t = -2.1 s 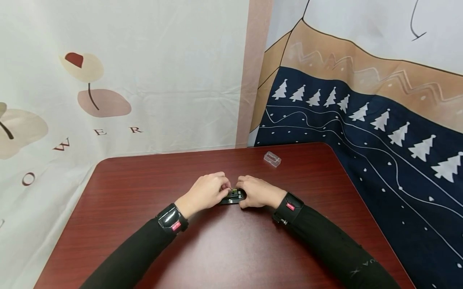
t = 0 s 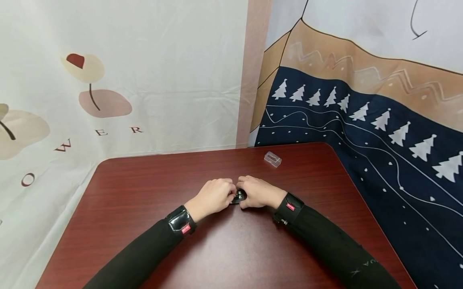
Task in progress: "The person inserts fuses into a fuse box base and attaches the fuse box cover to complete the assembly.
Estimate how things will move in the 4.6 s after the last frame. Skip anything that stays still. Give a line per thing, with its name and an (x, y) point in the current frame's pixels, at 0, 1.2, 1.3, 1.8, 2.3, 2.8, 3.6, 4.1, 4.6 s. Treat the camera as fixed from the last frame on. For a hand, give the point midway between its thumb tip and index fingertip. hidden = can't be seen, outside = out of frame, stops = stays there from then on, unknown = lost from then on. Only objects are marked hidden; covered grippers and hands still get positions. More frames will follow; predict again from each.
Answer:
left hand: (235, 197) (231, 196) (228, 195) (222, 201) stops
right hand: (240, 200) (240, 200) (240, 200) (239, 200) (239, 200) (238, 199) (252, 178) (276, 157) (278, 159)

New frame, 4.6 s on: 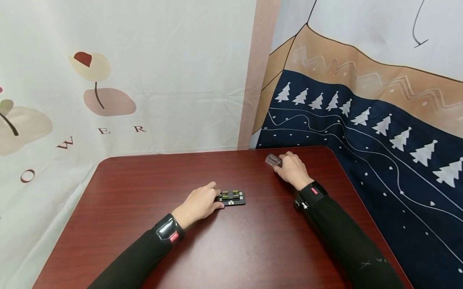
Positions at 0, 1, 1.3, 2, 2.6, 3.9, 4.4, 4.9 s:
clear plastic fuse box cover: (274, 161) (265, 164) (253, 169) (234, 185) (231, 190) stops
left hand: (223, 203) (223, 201) (223, 202) (223, 202) (223, 201) (227, 193) stops
right hand: (279, 161) (270, 165) (259, 171) (240, 185) (237, 190) (235, 193) stops

